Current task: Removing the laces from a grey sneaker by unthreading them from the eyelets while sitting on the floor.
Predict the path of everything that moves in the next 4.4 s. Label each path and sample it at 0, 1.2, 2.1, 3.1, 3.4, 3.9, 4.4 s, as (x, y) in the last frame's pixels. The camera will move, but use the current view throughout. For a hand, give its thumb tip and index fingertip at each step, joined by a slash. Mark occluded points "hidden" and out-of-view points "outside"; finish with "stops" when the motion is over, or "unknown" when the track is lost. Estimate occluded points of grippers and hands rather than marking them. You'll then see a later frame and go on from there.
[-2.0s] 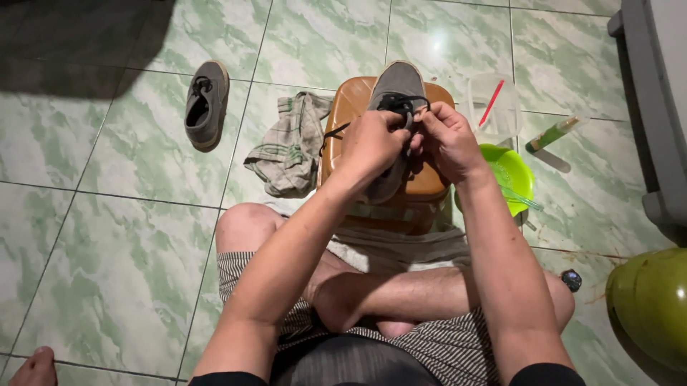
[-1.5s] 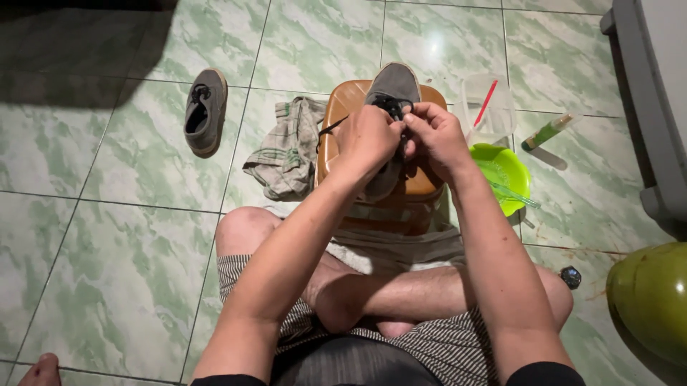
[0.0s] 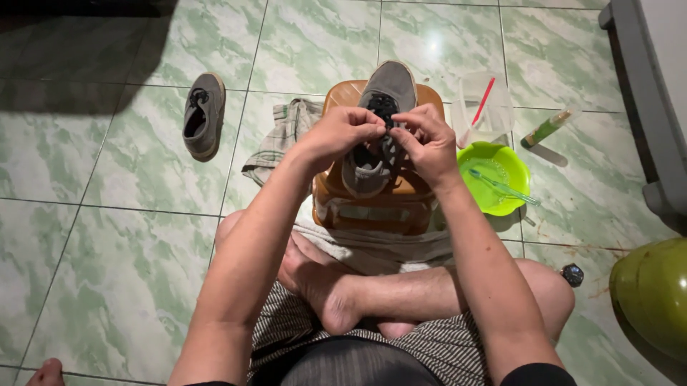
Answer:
left hand: (385, 133)/(387, 131) (395, 136)/(384, 140) (392, 123)/(388, 125) (393, 118)/(398, 112) (385, 122)/(386, 117) (358, 127)/(364, 133) (336, 129)/(334, 134)
right hand: (393, 128)/(396, 113) (418, 103)/(415, 111) (399, 123)/(398, 122) (405, 108)/(404, 113) (395, 131)/(415, 106) (374, 125)/(373, 121) (394, 120)/(395, 116)

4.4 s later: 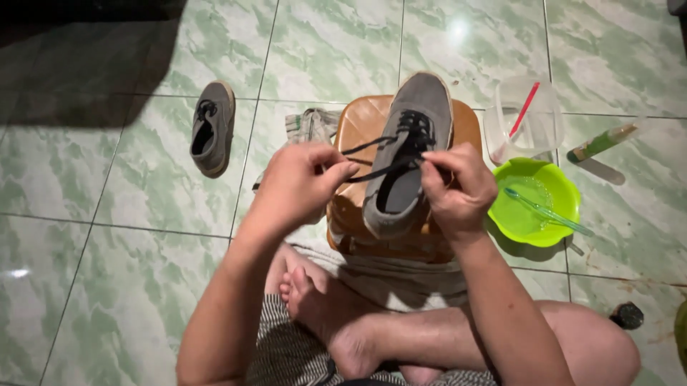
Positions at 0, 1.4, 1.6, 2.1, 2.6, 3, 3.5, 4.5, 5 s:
grey sneaker: (409, 153) (410, 142) (412, 143) (413, 143) (413, 145) (416, 143) (411, 142) (388, 160) (381, 152)
black shoelace: (408, 137) (411, 130) (413, 131) (415, 131) (414, 131) (413, 129) (410, 127) (390, 134) (383, 124)
left hand: (353, 168)/(350, 172) (398, 173)/(395, 170) (400, 171)/(395, 170) (399, 165)/(406, 159) (394, 169)/(416, 154) (428, 193)/(408, 172) (423, 167)/(419, 164) (385, 164)/(387, 163) (381, 149)/(376, 137)
right hand: (424, 158)/(426, 154) (403, 171)/(406, 168) (404, 171)/(406, 166) (409, 166)/(409, 161) (409, 166)/(409, 167) (424, 144)/(431, 142) (417, 146)/(420, 145) (403, 144)/(399, 140) (386, 145)/(389, 129)

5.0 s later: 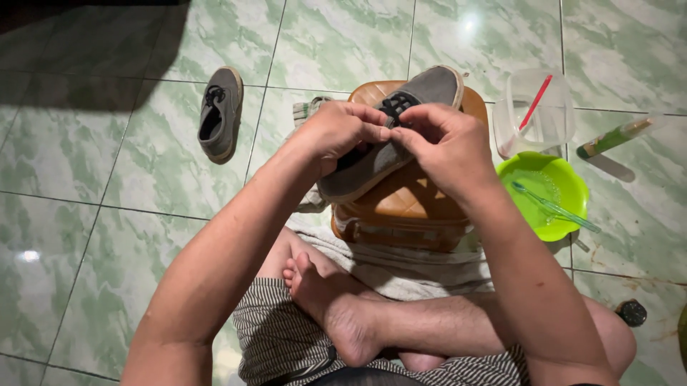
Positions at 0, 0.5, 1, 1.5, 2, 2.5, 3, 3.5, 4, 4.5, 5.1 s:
grey sneaker: (391, 139) (402, 140) (406, 136) (410, 140) (408, 139) (408, 145) (397, 143) (399, 139) (396, 142) (397, 143) (391, 144)
black shoelace: (394, 110) (403, 125) (411, 124) (415, 127) (411, 128) (410, 130) (407, 123) (402, 120) (405, 122) (406, 122) (398, 120)
left hand: (391, 136)/(386, 124) (401, 151)/(398, 147) (389, 149)/(392, 153) (394, 145)/(407, 149) (412, 131)/(409, 143) (401, 138)/(399, 147) (392, 143)/(395, 122) (352, 155)/(362, 160) (336, 144)/(340, 143) (372, 161)/(368, 162) (373, 165)/(372, 161)
right hand: (396, 132)/(400, 116) (414, 128)/(414, 113) (456, 109)/(452, 118) (421, 154)/(436, 127) (417, 154)/(419, 136) (422, 133)/(414, 126) (438, 129)/(461, 82) (440, 136)/(449, 84) (414, 147)/(422, 114) (446, 120)/(439, 118) (409, 142)/(422, 112)

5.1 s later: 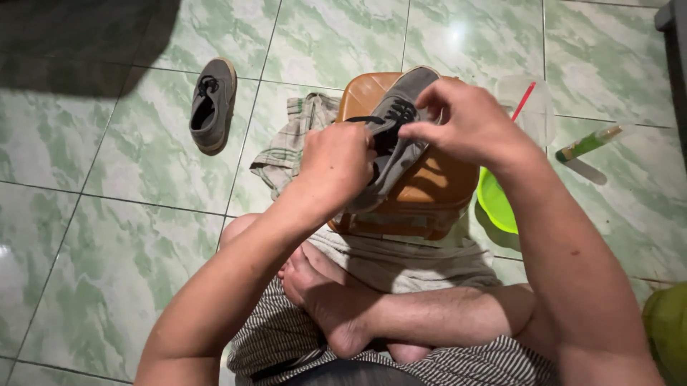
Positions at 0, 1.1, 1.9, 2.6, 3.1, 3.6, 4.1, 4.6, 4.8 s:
grey sneaker: (389, 137) (396, 141) (391, 160) (388, 138) (391, 139) (389, 139) (391, 136) (400, 129) (402, 128)
black shoelace: (397, 114) (408, 110) (396, 99) (389, 111) (395, 115) (393, 116) (405, 110) (409, 119) (408, 117)
left hand: (371, 157)/(369, 153) (383, 111)/(395, 102) (425, 60)/(413, 83) (369, 134)/(372, 125) (389, 142)/(387, 139) (399, 137)/(400, 135) (391, 132)/(392, 125) (395, 153)/(381, 153) (392, 146)/(401, 138)
right hand: (407, 135)/(420, 107) (448, 97)/(441, 102) (416, 111)/(419, 106) (439, 129)/(439, 142) (412, 129)/(409, 108) (407, 137)/(404, 122) (412, 123)/(411, 126) (431, 126)/(426, 120) (411, 158)/(412, 144)

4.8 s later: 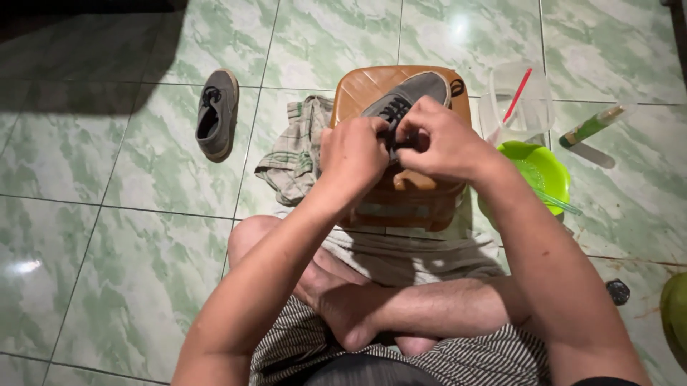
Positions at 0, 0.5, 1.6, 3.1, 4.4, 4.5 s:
grey sneaker: (390, 124) (395, 126) (395, 119) (397, 123) (375, 122) (375, 122)
black shoelace: (394, 114) (404, 120) (394, 111) (405, 126) (380, 96) (380, 97)
left hand: (382, 143)/(391, 135) (379, 134)/(387, 131) (389, 129)/(388, 139) (386, 132)/(383, 114) (241, 16)/(235, 25) (223, 35)/(237, 49)
right hand: (400, 153)/(400, 140) (428, 137)/(431, 136) (399, 131)/(396, 134) (440, 275)/(427, 260) (434, 96)/(436, 95) (441, 113)/(442, 113)

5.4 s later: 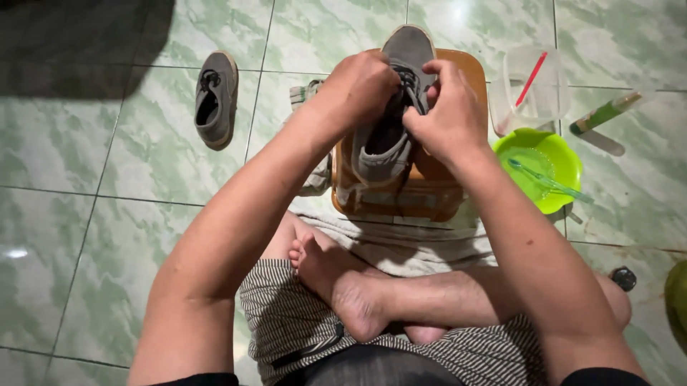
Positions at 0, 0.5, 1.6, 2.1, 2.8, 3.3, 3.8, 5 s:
grey sneaker: (395, 105) (393, 108) (388, 108) (382, 104) (379, 105) (379, 104) (417, 124) (420, 128)
black shoelace: (406, 81) (399, 85) (389, 80) (377, 77) (379, 77) (374, 76) (420, 95) (413, 112)
left hand: (383, 89)/(384, 94) (382, 78)/(382, 83) (376, 55)/(368, 44) (295, 9)/(291, 28) (349, 82)/(305, 69) (354, 91)/(351, 92) (387, 115)/(380, 109) (407, 120)/(398, 120)
right hand: (414, 111)/(425, 70) (405, 114)/(416, 85) (401, 112)/(404, 95) (393, 111)/(401, 97) (398, 83)/(396, 75) (412, 63)/(412, 84) (483, 72)/(467, 67) (426, 137)/(435, 137)

